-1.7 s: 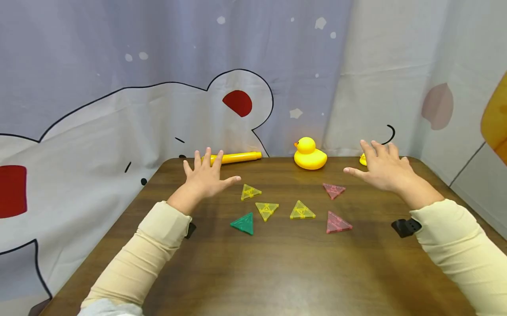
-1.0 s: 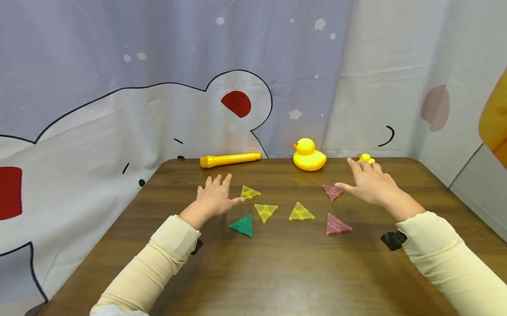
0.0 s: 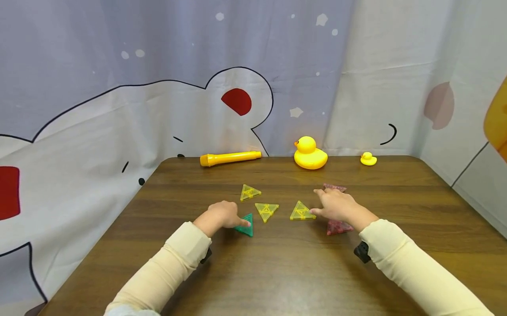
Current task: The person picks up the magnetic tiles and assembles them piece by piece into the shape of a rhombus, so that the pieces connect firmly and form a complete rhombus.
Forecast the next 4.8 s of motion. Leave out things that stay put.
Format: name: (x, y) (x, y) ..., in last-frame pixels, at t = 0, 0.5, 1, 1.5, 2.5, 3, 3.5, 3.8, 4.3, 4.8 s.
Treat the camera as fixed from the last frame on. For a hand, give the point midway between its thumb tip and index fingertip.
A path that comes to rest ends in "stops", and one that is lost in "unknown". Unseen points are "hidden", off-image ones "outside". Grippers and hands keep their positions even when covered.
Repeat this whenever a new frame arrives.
green triangular magnetic tile: (246, 226) (249, 221) (253, 221) (253, 224) (279, 233) (284, 233) (283, 232) (284, 233) (283, 233) (280, 234)
yellow triangular magnetic tile: (301, 212) (300, 211) (297, 212) (295, 224) (292, 231) (293, 232) (295, 232) (296, 232) (296, 232) (286, 233)
pink triangular magnetic tile: (337, 227) (337, 227) (337, 227) (337, 227) (337, 227) (337, 227) (337, 227) (332, 224) (317, 231) (299, 231)
left hand: (239, 220) (246, 226) (249, 227) (249, 223) (278, 218) (285, 217) stops
right hand: (309, 200) (302, 212) (300, 215) (298, 224) (294, 232) (297, 229) (322, 219) (325, 223) (314, 230) (295, 234)

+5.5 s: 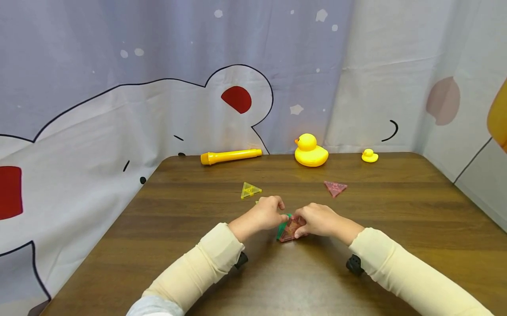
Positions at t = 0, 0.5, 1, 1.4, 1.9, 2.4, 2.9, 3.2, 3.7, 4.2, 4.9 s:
green triangular magnetic tile: (282, 228) (280, 235) (231, 230) (219, 221) (223, 210) stops
pink triangular magnetic tile: (291, 231) (291, 234) (240, 232) (230, 220) (229, 210) stops
yellow triangular magnetic tile: (264, 206) (264, 206) (264, 206) (264, 206) (264, 206) (264, 206) (270, 206) (272, 206) (279, 212) (291, 220) (292, 226)
pink triangular magnetic tile: (335, 189) (335, 189) (335, 189) (335, 189) (335, 189) (333, 189) (325, 202) (322, 208) (319, 216) (318, 215) (307, 227)
left hand: (283, 213) (289, 219) (241, 220) (229, 208) (237, 200) (263, 208) (262, 212) (263, 212) (270, 217) (281, 222) (282, 225)
right hand: (292, 230) (298, 228) (309, 217) (320, 212) (327, 203) (328, 203) (326, 214) (324, 222) (321, 229) (318, 224) (304, 224)

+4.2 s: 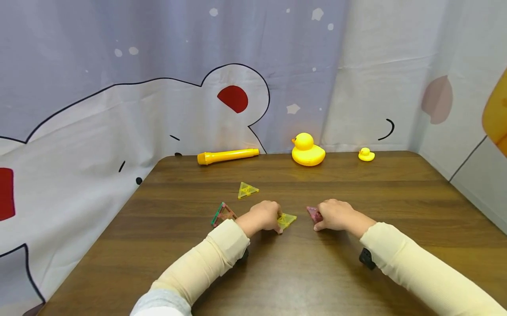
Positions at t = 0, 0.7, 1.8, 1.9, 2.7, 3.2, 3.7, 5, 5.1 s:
pink triangular magnetic tile: (314, 214) (303, 227) (290, 226) stops
yellow triangular magnetic tile: (246, 190) (246, 190) (242, 186) (243, 185) (267, 211) (270, 215) (269, 213) (266, 223) (269, 224)
left hand: (278, 222) (279, 224) (262, 199) (257, 199) (256, 213) (261, 216) (258, 216) (264, 211) (267, 212)
right hand: (315, 223) (301, 224) (291, 221) stops

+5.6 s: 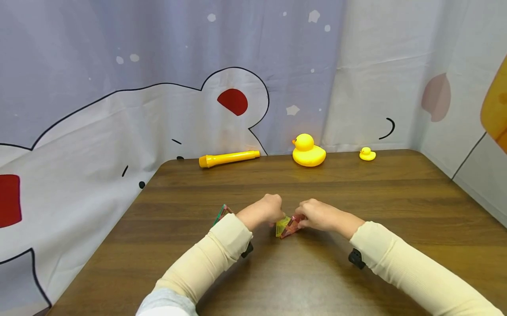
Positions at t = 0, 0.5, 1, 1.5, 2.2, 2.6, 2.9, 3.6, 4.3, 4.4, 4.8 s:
green triangular magnetic tile: (219, 213) (219, 213) (219, 213) (218, 216) (216, 220) (216, 223) (230, 220) (259, 213) (270, 214) (272, 214) (279, 214)
yellow triangular magnetic tile: hidden hidden hidden hidden hidden hidden (244, 216) (266, 222) (277, 224) (280, 224) (287, 226)
pink triangular magnetic tile: (227, 212) (227, 212) (227, 212) (227, 212) (225, 220) (227, 221) (233, 224) (255, 229) (266, 232) (268, 231) (274, 230)
yellow triangular magnetic tile: (285, 223) (285, 218) (285, 217) (284, 217) hidden hidden hidden hidden (306, 227) (306, 227) (301, 229)
pink triangular magnetic tile: (292, 227) (289, 226) (288, 225) (288, 226) (289, 228) (306, 228) (308, 227) (315, 227) hidden hidden hidden
yellow triangular magnetic tile: (280, 227) (279, 226) (279, 223) (279, 223) (280, 225) (295, 221) (298, 221) (303, 224) (297, 227) (297, 227) (293, 227)
left hand: (278, 215) (282, 215) (277, 209) (262, 199) (228, 207) (228, 214) (239, 216) (261, 221) (273, 220) (275, 219) (280, 221)
right hand: (294, 223) (292, 222) (290, 220) (291, 220) (286, 215) (300, 214) (302, 214) (305, 218) (302, 219) (301, 218) (298, 222)

